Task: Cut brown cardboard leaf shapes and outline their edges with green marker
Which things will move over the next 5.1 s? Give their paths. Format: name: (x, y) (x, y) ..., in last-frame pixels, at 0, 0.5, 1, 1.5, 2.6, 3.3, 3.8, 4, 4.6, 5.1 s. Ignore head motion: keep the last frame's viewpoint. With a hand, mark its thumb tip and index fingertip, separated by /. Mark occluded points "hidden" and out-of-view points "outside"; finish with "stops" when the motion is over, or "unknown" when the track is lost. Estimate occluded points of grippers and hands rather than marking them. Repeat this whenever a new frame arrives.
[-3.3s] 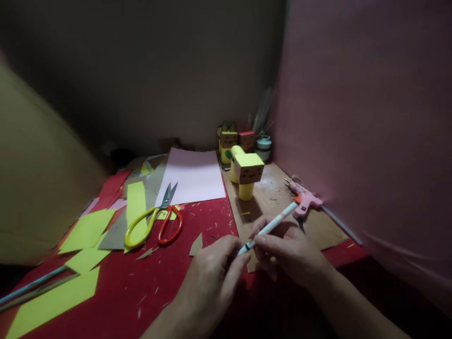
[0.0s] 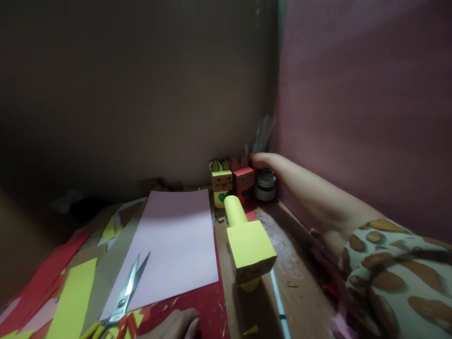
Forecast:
white brush marker with green tip: hidden hidden (261, 142) (340, 223) hidden outside outside outside outside outside

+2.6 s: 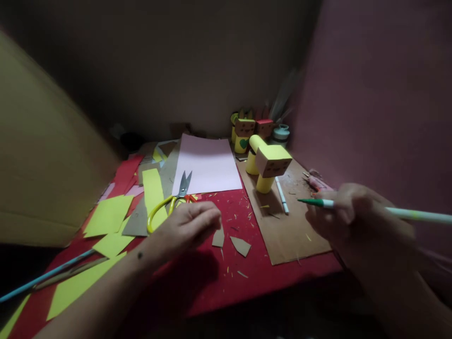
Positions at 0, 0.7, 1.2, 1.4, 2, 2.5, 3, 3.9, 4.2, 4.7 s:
white brush marker with green tip: (385, 212) (262, 260) (263, 244) (270, 233) (273, 228) (274, 217) (273, 226) (265, 227) stops
brown cardboard leaf shape: (241, 246) (234, 240) (235, 239) (236, 239) stops
left hand: (224, 208)/(216, 235) (224, 231)/(224, 230) (229, 242)/(226, 250) (235, 248)/(232, 248) (239, 245)/(233, 240) (239, 246)/(228, 247) (241, 246)/(236, 229) (231, 244)/(236, 231) stops
right hand: (335, 202)/(326, 228) (246, 245)/(239, 251) (248, 232)/(241, 238) (251, 228)/(243, 229) (250, 224)/(243, 225) (247, 215)/(246, 217) (248, 225)/(245, 224) (242, 228)/(240, 227) stops

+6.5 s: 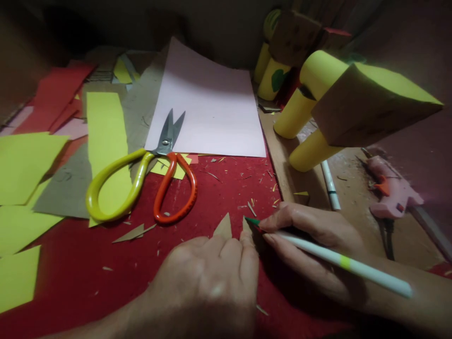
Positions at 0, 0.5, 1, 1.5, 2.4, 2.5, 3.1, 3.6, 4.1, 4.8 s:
white brush marker with green tip: (329, 255) (330, 256) (334, 257) (325, 254) (342, 263) (342, 261) (344, 262) (341, 262) (341, 260) (345, 257)
right hand: (270, 240)/(263, 236) (270, 237)/(263, 236) (271, 240)/(264, 239) (266, 240)/(261, 235) (277, 242)/(269, 245) (277, 241)/(269, 244) (277, 241)/(269, 244) (273, 242)/(269, 242) (276, 240)/(269, 242) (280, 239)/(273, 245)

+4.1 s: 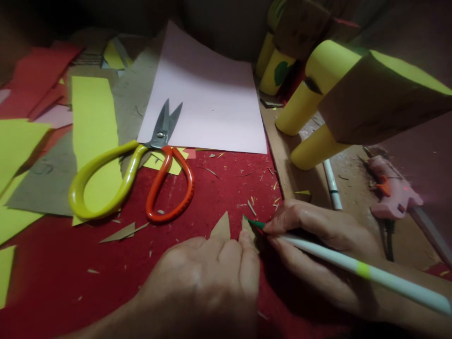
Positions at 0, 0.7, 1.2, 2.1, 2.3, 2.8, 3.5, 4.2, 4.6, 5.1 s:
white brush marker with green tip: (349, 265) (352, 260) (347, 251) (354, 267) (359, 258) (345, 257) (353, 265) (342, 260) (355, 265) (340, 260)
left hand: (243, 258)/(249, 235) (240, 258)/(248, 236) (240, 263)/(251, 235) (242, 270)/(252, 235) (243, 263)/(252, 236) (243, 260)/(251, 233) (239, 257)/(248, 235) (241, 254)/(248, 235) (235, 266)/(248, 233) (235, 267)/(249, 234)
right hand: (277, 242)/(271, 243) (281, 240)/(275, 246) (280, 233)/(280, 242) (286, 242)/(284, 247) (284, 235)/(283, 242) (273, 240)/(274, 240) (280, 242)/(279, 250) (273, 241)/(268, 240) (279, 243)/(278, 248) (271, 242)/(267, 242)

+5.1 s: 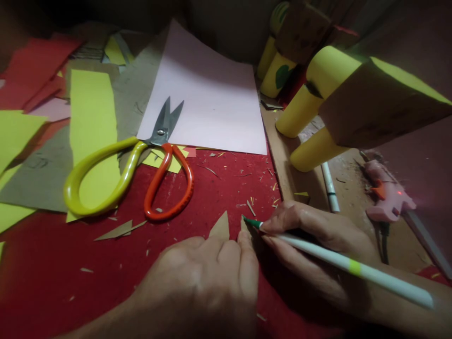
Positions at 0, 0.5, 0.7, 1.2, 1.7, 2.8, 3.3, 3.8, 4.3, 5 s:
white brush marker with green tip: (340, 261) (333, 259) (331, 258) (342, 259) (361, 260) (359, 266) (362, 267) (364, 267) (363, 266) (358, 270)
left hand: (234, 267)/(248, 234) (233, 265)/(247, 235) (236, 267)/(249, 236) (240, 265)/(249, 237) (242, 262)/(251, 237) (236, 261)/(248, 234) stops
right hand: (271, 242)/(267, 242) (266, 238)/(263, 237) (267, 237)/(264, 236) (271, 239)/(265, 238) (283, 237)/(287, 245) (281, 241)/(282, 251) (285, 242)/(284, 250) (286, 243)/(284, 250) (288, 241)/(286, 253) (280, 247)/(281, 253)

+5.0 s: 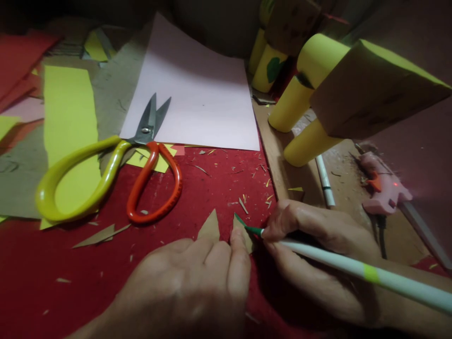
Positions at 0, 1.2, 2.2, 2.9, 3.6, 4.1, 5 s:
white brush marker with green tip: (353, 267) (350, 265) (346, 264) (359, 269) stops
right hand: (272, 246)/(273, 253) (270, 245)/(269, 251) (268, 238)/(267, 246) (275, 248)/(278, 256) (276, 246)/(280, 257) (281, 246)/(283, 259) (281, 245)/(284, 257)

